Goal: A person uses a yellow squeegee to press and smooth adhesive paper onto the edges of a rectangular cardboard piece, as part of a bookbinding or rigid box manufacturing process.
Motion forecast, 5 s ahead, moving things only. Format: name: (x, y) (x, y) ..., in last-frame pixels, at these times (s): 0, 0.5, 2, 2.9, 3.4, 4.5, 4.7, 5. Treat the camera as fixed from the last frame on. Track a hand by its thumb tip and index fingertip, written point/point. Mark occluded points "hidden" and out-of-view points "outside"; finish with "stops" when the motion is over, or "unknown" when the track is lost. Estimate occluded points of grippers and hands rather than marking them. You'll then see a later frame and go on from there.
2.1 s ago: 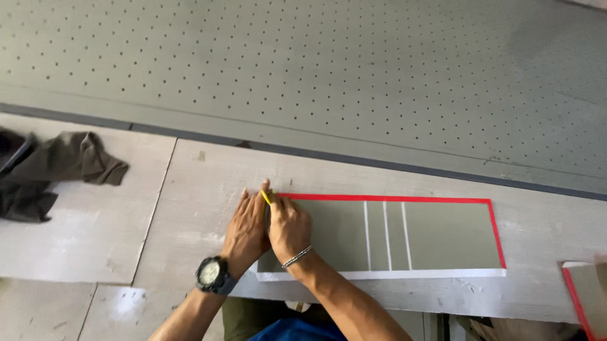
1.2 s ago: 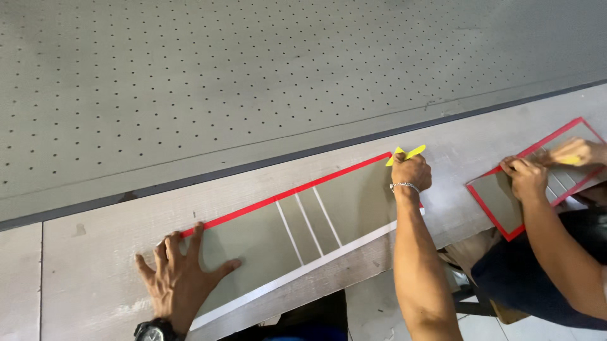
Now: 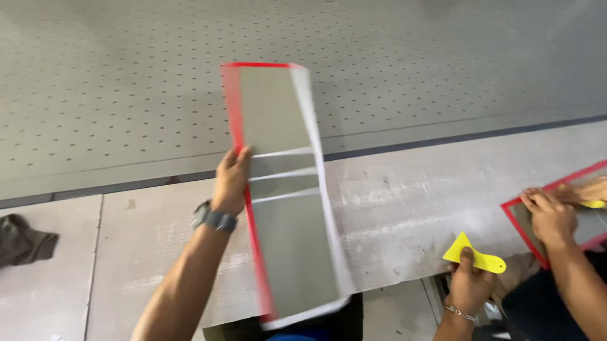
cardboard cover wrapped in red paper: (283, 180) (245, 255) (247, 247) (246, 244) (233, 251) stops
yellow plastic squeegee: (471, 255) (417, 238) (350, 225) (357, 177) (395, 249) (361, 181) (361, 183) (349, 179)
right hand: (469, 254)/(468, 256) (411, 247)/(415, 243) (354, 231)/(351, 222) (354, 186)/(351, 183) (387, 259)/(388, 255) (361, 193)/(366, 188) (359, 194)/(366, 188) (348, 192)/(352, 184)

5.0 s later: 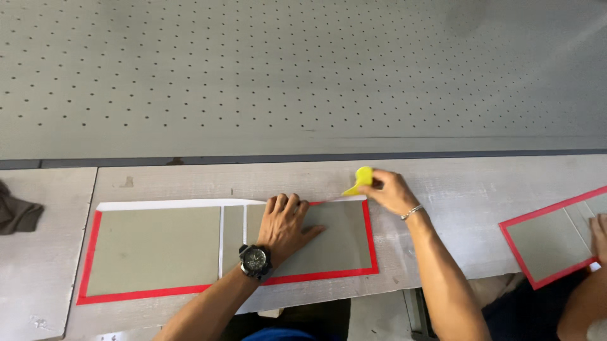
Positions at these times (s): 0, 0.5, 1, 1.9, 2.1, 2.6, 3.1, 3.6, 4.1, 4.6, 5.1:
cardboard cover wrapped in red paper: (235, 244) (234, 242) (230, 243) (261, 242) (260, 241) (258, 242) (258, 243) (295, 237) (299, 232) (301, 233) (296, 237)
yellow plastic squeegee: (360, 181) (355, 225) (346, 229) (294, 195) (297, 215) (351, 188) (251, 211) (273, 199) (307, 206) (254, 209) (216, 221)
left hand: (323, 235)/(307, 213) (311, 244)/(305, 213) (307, 252)/(301, 215) (279, 237)/(267, 206) (279, 234)/(265, 208) (265, 251)/(256, 220) (260, 245)/(252, 224) (268, 239)/(250, 209) (264, 252)/(253, 215) (252, 245)/(247, 223) (212, 245)/(194, 221)
right hand: (358, 194)/(362, 186) (363, 233)/(352, 227) (354, 231)/(346, 226) (306, 202)/(299, 199) (309, 224)/(294, 221) (356, 200)/(356, 200) (263, 223)/(252, 215) (282, 205)/(274, 203) (309, 213)/(307, 211) (263, 220)/(257, 213) (228, 224)/(216, 223)

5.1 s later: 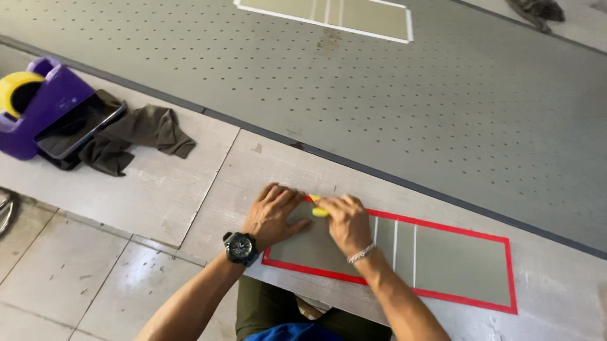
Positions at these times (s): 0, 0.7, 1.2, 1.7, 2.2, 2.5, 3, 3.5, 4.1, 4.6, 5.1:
cardboard cover wrapped in red paper: (391, 252) (394, 250) (394, 247) (404, 245) (454, 260) (431, 243) (429, 243) (430, 242) (433, 242) (435, 228) (432, 229)
yellow plastic squeegee: (319, 207) (288, 199) (313, 196) (541, 255) (432, 287) (433, 290) (393, 242) (561, 316) (413, 266) (396, 266) (359, 222)
left hand: (311, 226)/(305, 200) (304, 232)/(280, 198) (306, 228)/(285, 196) (316, 223)/(303, 193) (357, 238)/(365, 213) (335, 207)/(351, 190) (377, 271)/(387, 230) (379, 264)/(388, 228) (383, 264)/(387, 227) (336, 261)/(340, 205) (324, 245)/(339, 212)
right hand: (327, 214)/(318, 209) (302, 206)/(292, 202) (315, 207)/(318, 198) (538, 255)/(541, 262) (429, 295)/(429, 293) (424, 301)/(425, 295) (396, 247)/(402, 249) (555, 322)/(561, 320) (408, 273)/(409, 270) (388, 276)/(389, 269) (352, 234)/(362, 229)

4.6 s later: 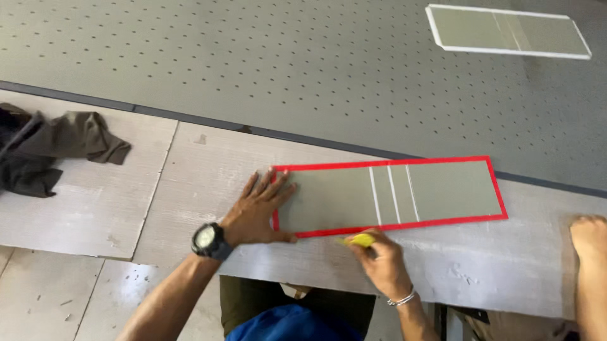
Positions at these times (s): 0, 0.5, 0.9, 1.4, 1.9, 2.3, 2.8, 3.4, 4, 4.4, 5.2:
cardboard cover wrapped in red paper: (391, 196) (389, 198) (388, 196) (388, 198) (387, 196) (384, 211) (384, 210) (385, 205) (374, 207) (365, 204) (367, 207)
yellow plastic squeegee: (358, 241) (319, 204) (284, 222) (316, 235) (516, 209) (459, 173) (261, 200) (281, 174) (493, 187) (315, 233) (475, 188)
left hand: (299, 247)/(297, 190) (288, 233)/(297, 197) (273, 204)/(290, 194) (289, 241)/(291, 192) (286, 246)/(290, 192) (267, 245)/(270, 222) (279, 277)/(267, 248) (289, 253)/(288, 230) (277, 246)/(274, 226) (262, 243)/(262, 225) (269, 244)/(261, 226)
right hand: (352, 252)/(352, 245) (314, 217)/(324, 210) (282, 233)/(292, 224) (312, 239)/(322, 232) (512, 210)/(527, 214) (454, 181)/(455, 179) (268, 203)/(257, 200) (282, 187)/(290, 184) (479, 190)/(485, 197) (314, 241)/(317, 235) (587, 230)/(581, 235)

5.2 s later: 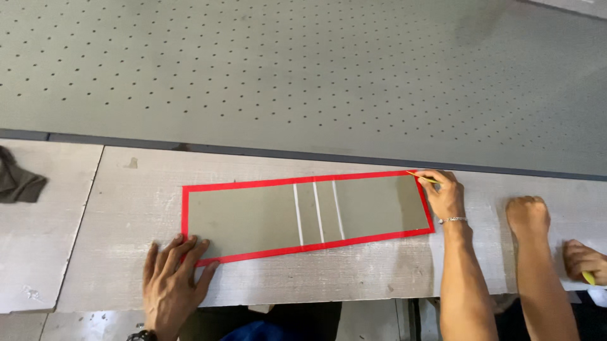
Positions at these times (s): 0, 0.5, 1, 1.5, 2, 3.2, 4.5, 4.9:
cardboard cover wrapped in red paper: (315, 213) (313, 209) (307, 214) (301, 221) (304, 219) (319, 217) (300, 228) (295, 228)
yellow plastic squeegee: (424, 178) (449, 228) (279, 262) (198, 186) (188, 271) (331, 224) (449, 254) (419, 215)
left hand: (215, 266)/(205, 248) (217, 264)/(206, 246) (211, 268)/(205, 252) (192, 297)/(183, 274) (196, 295)/(184, 275) (237, 239)/(227, 214) (239, 240)/(231, 208) (238, 240)/(231, 208)
right hand: (519, 207)/(516, 212) (443, 236)/(437, 229) (284, 265)/(283, 259) (201, 196)/(193, 192) (196, 267)/(178, 267) (322, 229)/(324, 225) (441, 253)/(441, 255) (411, 218)/(423, 221)

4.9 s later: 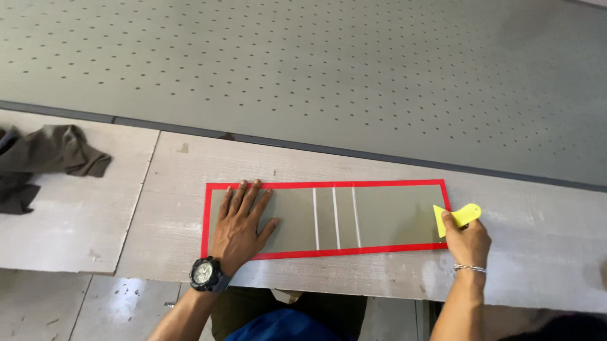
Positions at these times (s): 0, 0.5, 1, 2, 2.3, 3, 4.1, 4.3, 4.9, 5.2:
cardboard cover wrapped in red paper: (332, 219) (354, 165) (202, 270) (324, 120) (315, 100) (358, 80) (416, 57) (426, 59) (479, 64) (479, 64)
yellow plastic squeegee: (455, 218) (526, 228) (461, 228) (359, 227) (346, 165) (365, 183) (426, 134) (435, 122) (291, 152) (300, 156)
left hand: (278, 227)/(273, 196) (274, 219)/(278, 202) (234, 169)/(274, 163) (264, 61)/(284, 63) (288, 157)/(282, 143) (300, 183)/(299, 162) (293, 178)/(298, 169) (292, 178)/(298, 170) (281, 169)/(279, 149) (290, 154)/(289, 146)
right hand: (447, 220)/(458, 225) (524, 239)/(514, 241) unknown

